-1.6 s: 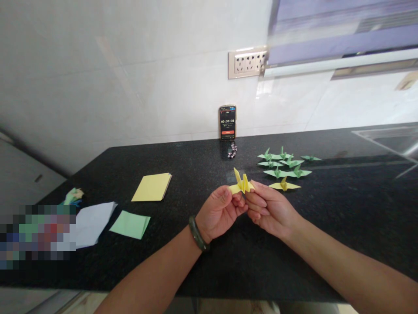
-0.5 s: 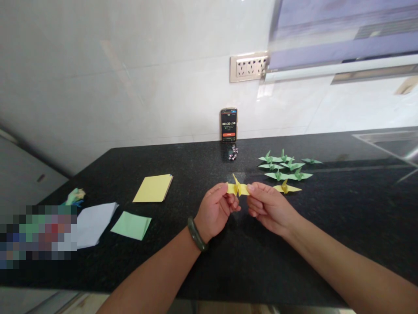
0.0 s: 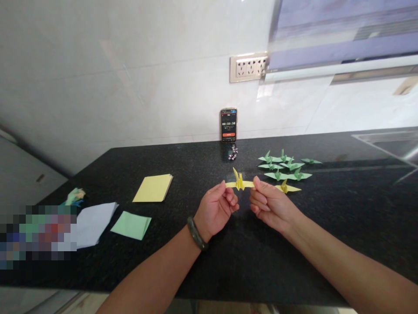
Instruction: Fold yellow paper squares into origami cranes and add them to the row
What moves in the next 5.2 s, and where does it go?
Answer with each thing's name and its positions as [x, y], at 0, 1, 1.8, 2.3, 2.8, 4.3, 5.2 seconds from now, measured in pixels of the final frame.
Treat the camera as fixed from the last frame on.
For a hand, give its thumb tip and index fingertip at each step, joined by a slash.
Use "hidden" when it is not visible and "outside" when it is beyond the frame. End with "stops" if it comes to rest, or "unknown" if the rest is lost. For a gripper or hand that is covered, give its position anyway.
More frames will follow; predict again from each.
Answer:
yellow origami crane: [240, 183] [289, 195] [314, 185] hidden hidden [309, 186] [309, 186]
left hand: [225, 181]/[230, 193] [271, 190]/[265, 196] unknown
right hand: [253, 177]/[262, 193] [297, 189]/[310, 199] [322, 181]/[320, 187] unknown

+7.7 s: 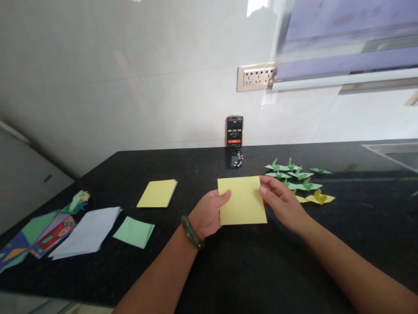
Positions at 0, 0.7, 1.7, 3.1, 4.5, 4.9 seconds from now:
left hand: [233, 192]/[244, 190] [228, 188]/[239, 183] [247, 203]/[246, 197] [241, 195]/[240, 197] stops
right hand: [258, 192]/[250, 183] [259, 210]/[238, 200] [251, 199]/[257, 194] [253, 192]/[263, 205] stops

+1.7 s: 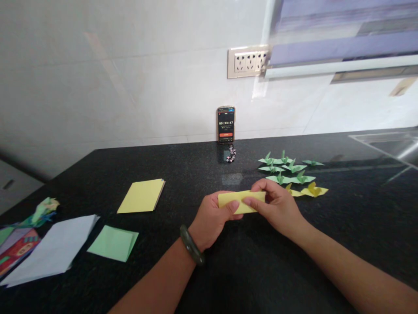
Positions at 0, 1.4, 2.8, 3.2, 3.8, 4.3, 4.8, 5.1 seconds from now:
yellow paper square: [242, 201] [239, 199] [238, 199] [238, 199] [239, 207] [242, 204] [232, 197] [233, 197]
left hand: [241, 203]/[240, 196] [234, 194]/[234, 196] [235, 193]/[235, 196] [235, 193]/[235, 196] [237, 202]/[238, 201] [237, 199]/[238, 204] [226, 192]/[228, 196] [229, 193]/[228, 198]
right hand: [246, 199]/[252, 192] [248, 190]/[258, 203] [249, 190]/[257, 203] [249, 190]/[257, 203] [248, 194]/[250, 202] [238, 206]/[241, 201] [240, 203]/[245, 208] [243, 198]/[246, 203]

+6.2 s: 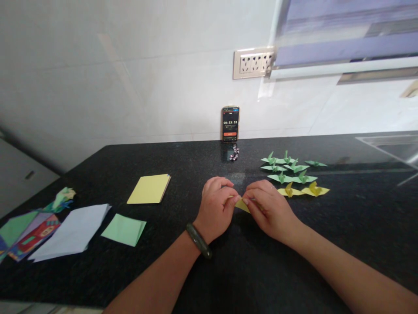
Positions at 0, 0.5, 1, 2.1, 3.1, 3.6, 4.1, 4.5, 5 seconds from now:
yellow paper square: [240, 203] [241, 205] [219, 184] [230, 197] [236, 196] [236, 199] stops
left hand: [236, 195]/[236, 199] [240, 197]/[241, 195] [214, 176]/[215, 180] [228, 184]/[239, 185] [241, 193]/[247, 193] [242, 193]/[247, 195] stops
right hand: [249, 200]/[246, 203] [249, 199]/[246, 204] [258, 185]/[257, 189] [248, 200]/[238, 193] [243, 196]/[249, 205] [246, 194]/[246, 196] stops

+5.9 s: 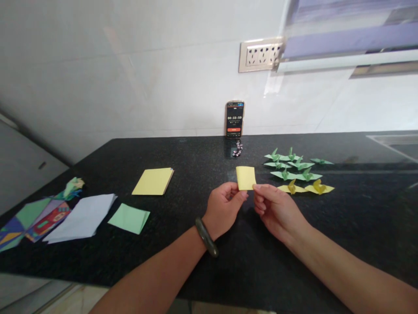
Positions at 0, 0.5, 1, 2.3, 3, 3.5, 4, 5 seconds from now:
yellow paper square: [246, 178] [244, 180] [241, 184] [238, 185] [239, 185] [239, 185] [245, 186] [239, 191]
left hand: [249, 192]/[248, 193] [243, 187]/[250, 194] [253, 194]/[252, 192] [249, 191]/[246, 188] [226, 176]/[239, 179] [215, 169]/[232, 178] [245, 188]/[241, 198] [230, 176]/[230, 182]
right hand: [254, 186]/[263, 196] [250, 190]/[258, 201] [251, 193]/[255, 199] [249, 194]/[251, 201] [249, 193]/[252, 201] [248, 192]/[252, 200] [242, 195]/[246, 202] [241, 197]/[253, 210]

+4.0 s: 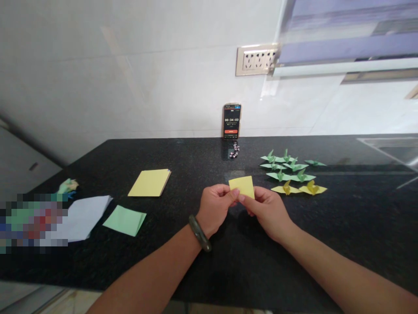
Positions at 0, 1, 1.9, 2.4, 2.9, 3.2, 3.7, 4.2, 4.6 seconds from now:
yellow paper square: [242, 188] [236, 192] [239, 203] [240, 189] [235, 191] [234, 193] [242, 184] [241, 186] [236, 187]
left hand: [242, 189]/[238, 199] [228, 177]/[228, 183] [237, 186]/[235, 199] [233, 183]/[229, 199] [230, 182]/[232, 189] [231, 184]/[232, 189] [231, 186]/[234, 179] [232, 187]/[234, 182] [232, 187]/[236, 188]
right hand: [239, 196]/[243, 203] [238, 198]/[249, 211] [240, 195]/[242, 203] [247, 184]/[251, 195] [249, 184]/[244, 183] [247, 189]/[243, 184] [252, 184]/[250, 182] [251, 185]/[249, 183] [241, 198]/[240, 182]

